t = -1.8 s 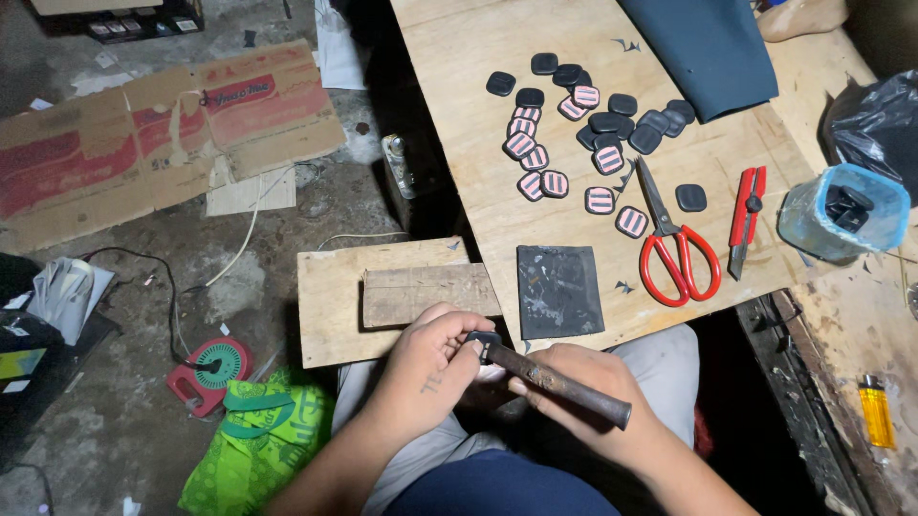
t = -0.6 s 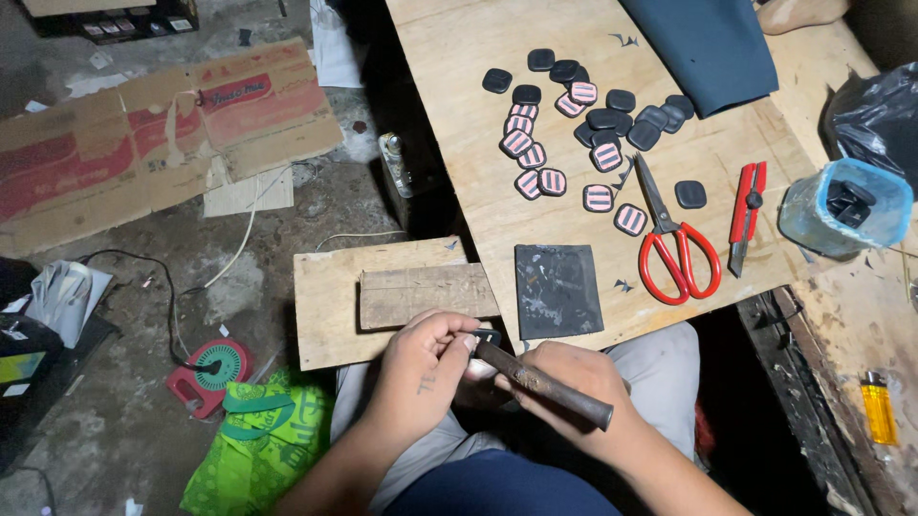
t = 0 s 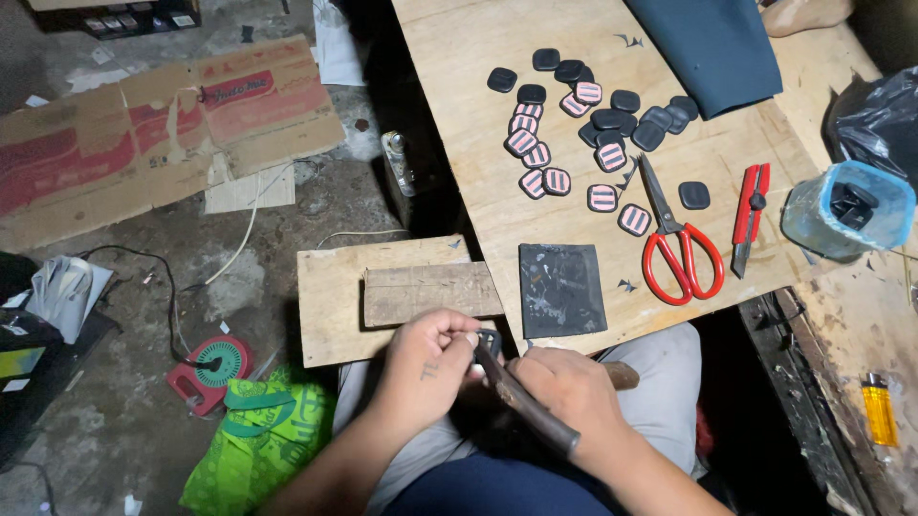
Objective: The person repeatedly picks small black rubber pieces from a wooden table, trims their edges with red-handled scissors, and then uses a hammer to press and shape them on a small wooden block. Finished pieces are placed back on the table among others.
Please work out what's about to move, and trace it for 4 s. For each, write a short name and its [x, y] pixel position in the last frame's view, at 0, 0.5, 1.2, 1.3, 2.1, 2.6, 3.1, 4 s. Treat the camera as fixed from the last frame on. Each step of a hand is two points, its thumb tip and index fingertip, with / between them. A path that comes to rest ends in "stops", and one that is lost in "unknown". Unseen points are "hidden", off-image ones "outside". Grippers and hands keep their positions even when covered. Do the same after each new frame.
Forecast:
hammer with wooden handle: [528, 398] [532, 293] [494, 306] [497, 301] [490, 303] [486, 301] [490, 291] [505, 289]
black rubber patch with pink stripes: [486, 343] [457, 297] [450, 297] [450, 299] [453, 302] [447, 288] [442, 294] [451, 300]
left hand: [472, 341]/[481, 333] [443, 325]/[450, 311] [442, 320]/[437, 281] [442, 322]/[435, 283] [433, 324]/[434, 284] [438, 319]/[442, 307] [437, 322]/[445, 309] [445, 326]/[448, 313]
right hand: [503, 398]/[517, 386] [529, 336]/[533, 301] [500, 341]/[483, 303] [504, 337]/[486, 300] [491, 337]/[480, 288] [486, 332]/[476, 286] [483, 322]/[475, 276] [511, 310]/[512, 258]

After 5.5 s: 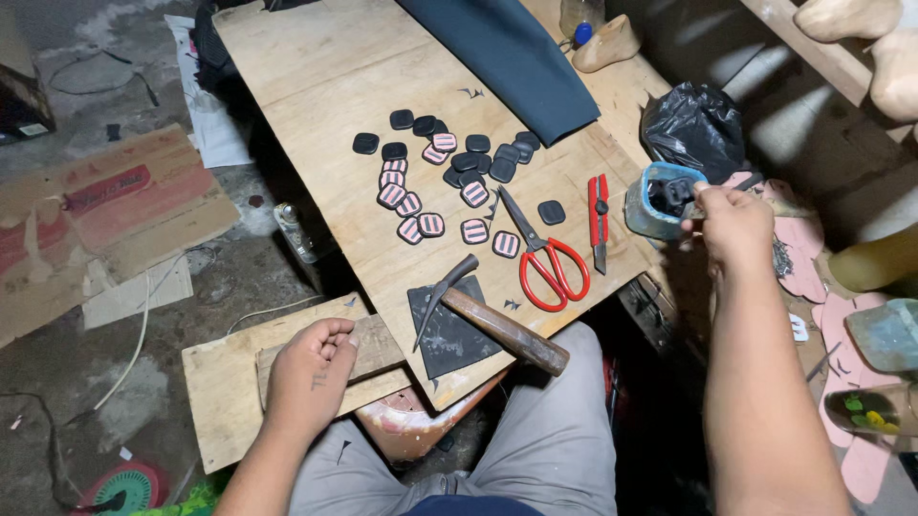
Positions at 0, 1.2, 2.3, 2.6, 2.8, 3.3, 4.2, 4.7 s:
red-handled scissors: [538, 248] [538, 248] [534, 246] [513, 295] [451, 391] [444, 419] stops
black rubber patch with pink stripes: [430, 225] [451, 221] [392, 363] [370, 350] [362, 342] [363, 353] stops
left hand: [351, 342]/[352, 330] [328, 347]/[327, 334] [358, 387]/[354, 363] [333, 367]/[328, 354] [320, 357]/[316, 343] [313, 362]/[318, 347] [320, 363]/[331, 347] [318, 361]/[325, 345]
right hand: [700, 183]/[697, 186] [448, 221]/[439, 212] [528, 285]/[553, 260] [496, 335]/[500, 302] [438, 425]/[421, 413] [432, 444]/[402, 453] [425, 449]/[416, 449] [422, 455]/[432, 452]

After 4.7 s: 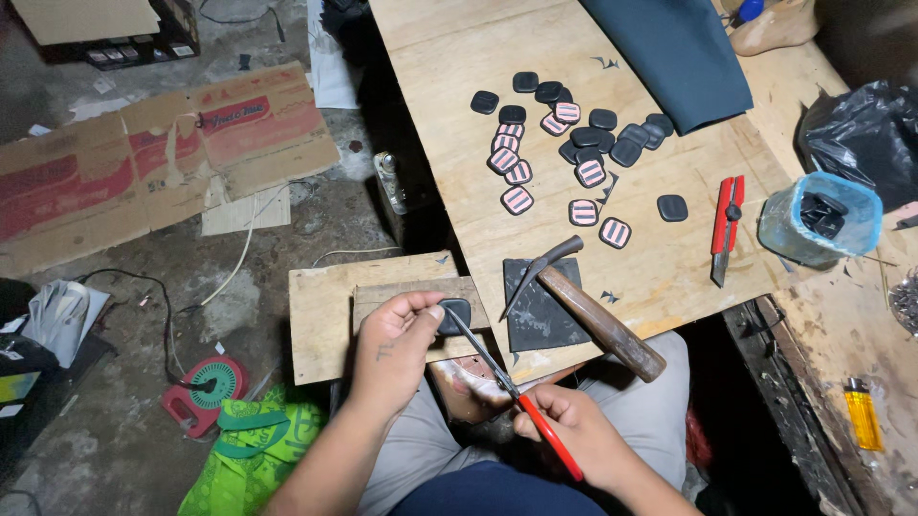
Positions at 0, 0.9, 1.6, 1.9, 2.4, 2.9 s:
left hand: [439, 311]/[446, 297] [428, 306]/[440, 318] [427, 306]/[441, 320] [428, 306]/[434, 310] [427, 310]/[439, 313] [432, 314]/[442, 322]
right hand: [515, 424]/[522, 424] [525, 420]/[503, 430] [513, 420]/[513, 429] [515, 423]/[506, 425] stops

